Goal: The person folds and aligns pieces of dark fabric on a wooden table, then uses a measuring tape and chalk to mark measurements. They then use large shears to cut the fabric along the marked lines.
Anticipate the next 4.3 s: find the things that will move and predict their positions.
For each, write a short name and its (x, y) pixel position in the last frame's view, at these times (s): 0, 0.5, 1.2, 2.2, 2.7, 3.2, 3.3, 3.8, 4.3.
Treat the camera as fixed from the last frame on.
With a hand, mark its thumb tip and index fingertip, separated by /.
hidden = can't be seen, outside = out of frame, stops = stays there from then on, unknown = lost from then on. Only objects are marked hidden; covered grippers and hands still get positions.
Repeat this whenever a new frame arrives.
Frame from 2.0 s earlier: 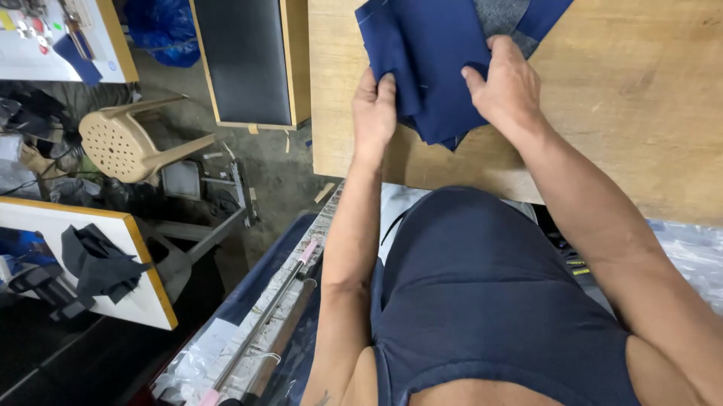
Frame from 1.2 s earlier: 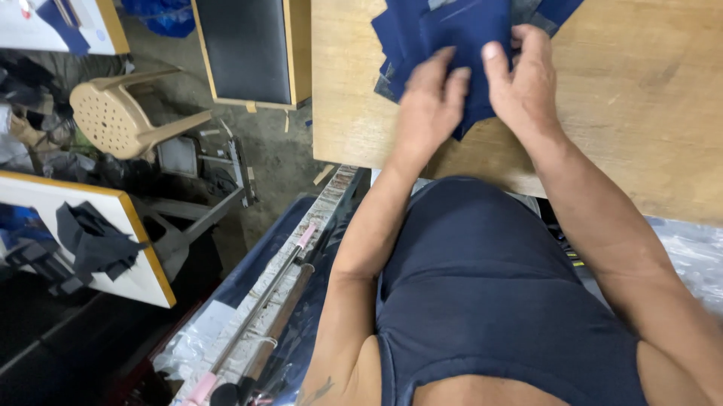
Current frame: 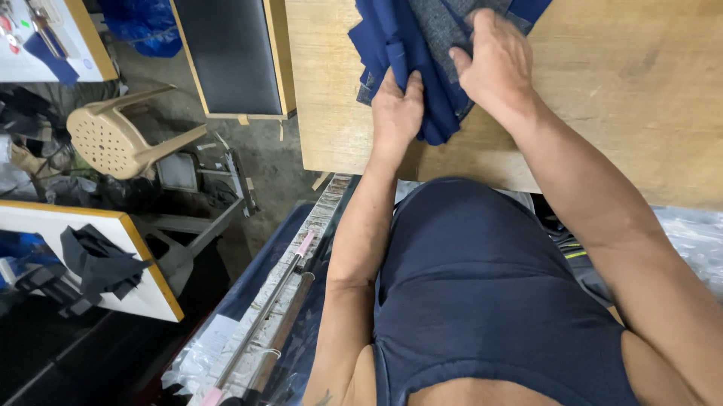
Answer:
stack of blue and grey fabric pieces: (438, 54) (418, 76) (404, 81) (413, 72) (435, 43) (425, 55) (422, 56) (428, 45) (444, 35)
left hand: (415, 74)/(417, 71) (354, 113)/(357, 105) (341, 140)/(340, 141) (377, 109)/(378, 98) (403, 74)/(404, 72) (388, 82)/(389, 77) (385, 85)/(387, 80) (387, 84)/(388, 84) (460, 39)/(441, 59)
right hand: (456, 51)/(472, 22) (464, 50)/(472, 42) (444, 56)/(473, 4) (449, 54)/(444, 36) (417, 102)/(414, 72) (482, 3)/outside (477, 11)/outside (423, 80)/(419, 68) outside

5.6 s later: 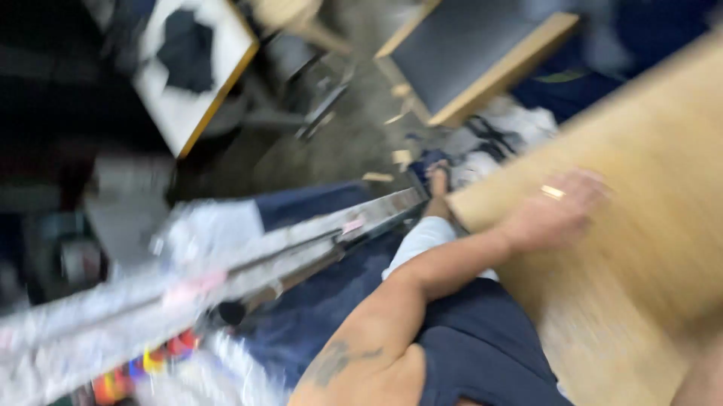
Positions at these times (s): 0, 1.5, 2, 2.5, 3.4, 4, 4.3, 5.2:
stack of dark grey fabric pieces: (188, 51) (143, 112) (151, 84) (169, 41) outside (714, 362) (713, 363) (686, 272)
left hand: (580, 221)/(600, 195) (196, 95)/(180, 94) (197, 104)/(186, 93) (218, 68)/(205, 52) (631, 296)/(625, 255) (601, 315)/(627, 305) (631, 330)/(651, 309) (621, 240)/(639, 232)

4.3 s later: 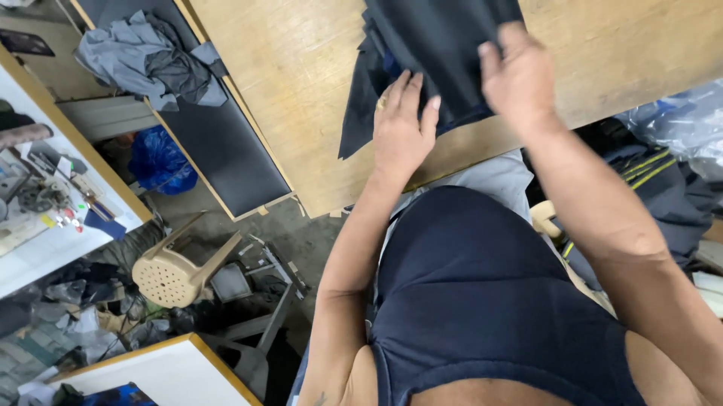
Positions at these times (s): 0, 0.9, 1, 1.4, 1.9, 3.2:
stack of dark grey fabric pieces: (435, 59) (288, 102) (279, 99) (329, 107) (288, 88) (288, 88)
large dark grey fabric panel: hidden (499, 42) (499, 42) (558, 22) outside (577, 40)
left hand: (434, 99)/(418, 75) (304, 119)/(303, 101) (287, 123)/(280, 104) (309, 131)/(308, 129) (419, 90)/(420, 82) (290, 205)/(293, 216)
right hand: (485, 47)/(496, 45) (454, 94)/(462, 42) (482, 84)/(491, 30) (490, 83)/(529, 22) (514, 54)/(524, 22) (386, 70)/(385, 72)

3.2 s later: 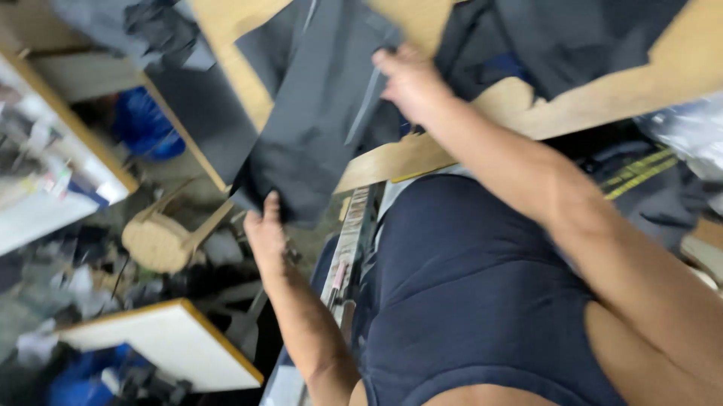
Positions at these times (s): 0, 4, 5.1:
dark fabric strip with chalk marks: (322, 113) (329, 90) (329, 90)
curved dark grey and blue fabric piece: hidden (536, 40) (559, 31)
large dark grey fabric panel: (587, 39) hidden (650, 45)
left hand: (271, 193)/(275, 202) (502, 56)/(510, 8) outside

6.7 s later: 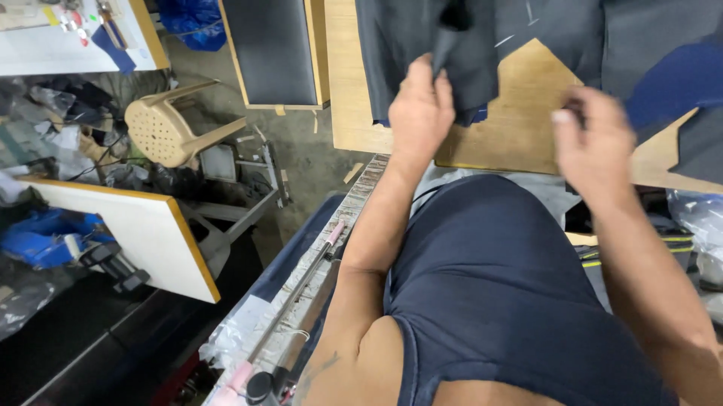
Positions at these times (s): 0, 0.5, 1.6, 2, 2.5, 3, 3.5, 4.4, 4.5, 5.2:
stack of dark grey fabric pieces: (424, 56) (424, 56) (424, 56) (424, 56) (447, 58) (426, 14) stops
dark fabric strip with chalk marks: (452, 47) (424, 65) (484, 57) (520, 91) (548, 94) (465, 60) (418, 37) (466, 58) stops
curved dark grey and blue fabric piece: (667, 79) (667, 79) (667, 79) (667, 79) (667, 79) (667, 79) (667, 79) (669, 87) (681, 84) (642, 91)
left hand: (440, 77)/(430, 58) (377, 74)/(374, 68) (456, 100)/(456, 79) (464, 101)/(450, 77) (413, 72)/(404, 46) (397, 69)/(391, 41) (383, 61)/(352, 30) (670, 30)/(675, 13) (684, 39)/(699, 15) (664, 61)/(658, 26)
right hand: (565, 115)/(571, 91) (490, 114)/(498, 92) (581, 151)/(575, 128) (547, 95)/(549, 109) (583, 110)/(596, 122) (492, 89)/(489, 100) (497, 89)/(497, 75) (686, 109)/(680, 99) (699, 105)/(684, 98) (674, 92)/(665, 123)

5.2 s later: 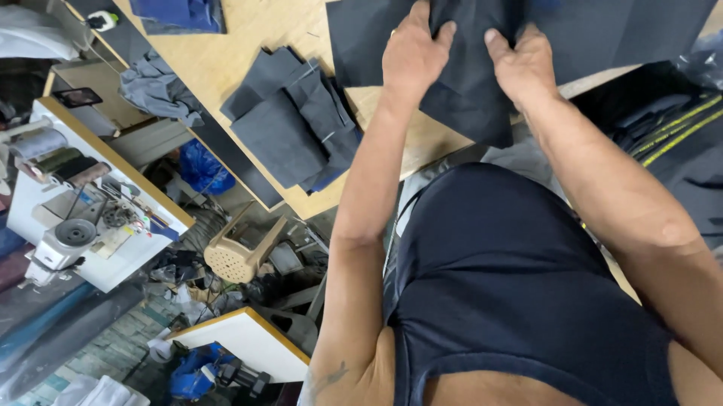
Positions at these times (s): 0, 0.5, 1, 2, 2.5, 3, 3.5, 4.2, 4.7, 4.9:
curved dark grey and blue fabric piece: (469, 45) (399, 39) (354, 126) (298, 134) stops
large dark grey fabric panel: (627, 32) (627, 32) (627, 32) (627, 32) (627, 32) (627, 32) (610, 3) outside outside (613, 11)
long dark grey fabric panel: (361, 43) (361, 43) (361, 43) (361, 43) outside (424, 12) outside stops
left hand: (450, 24)/(429, 4) (367, 35)/(359, 18) (321, 157)/(321, 148) (328, 100)/(301, 86) (339, 27)/(328, 9) (244, 30)/(236, 34) (366, 48)/(365, 36) (517, 35)/(498, 14) (488, 23)/(474, 0) (519, 25)/(516, 16)
right hand: (491, 30)/(508, 54) (498, 33)/(484, 36) (354, 125)/(362, 120) (513, 97)/(538, 85) (559, 71)/(554, 50) (555, 72)/(564, 53) (560, 49)/(569, 27) outside outside outside

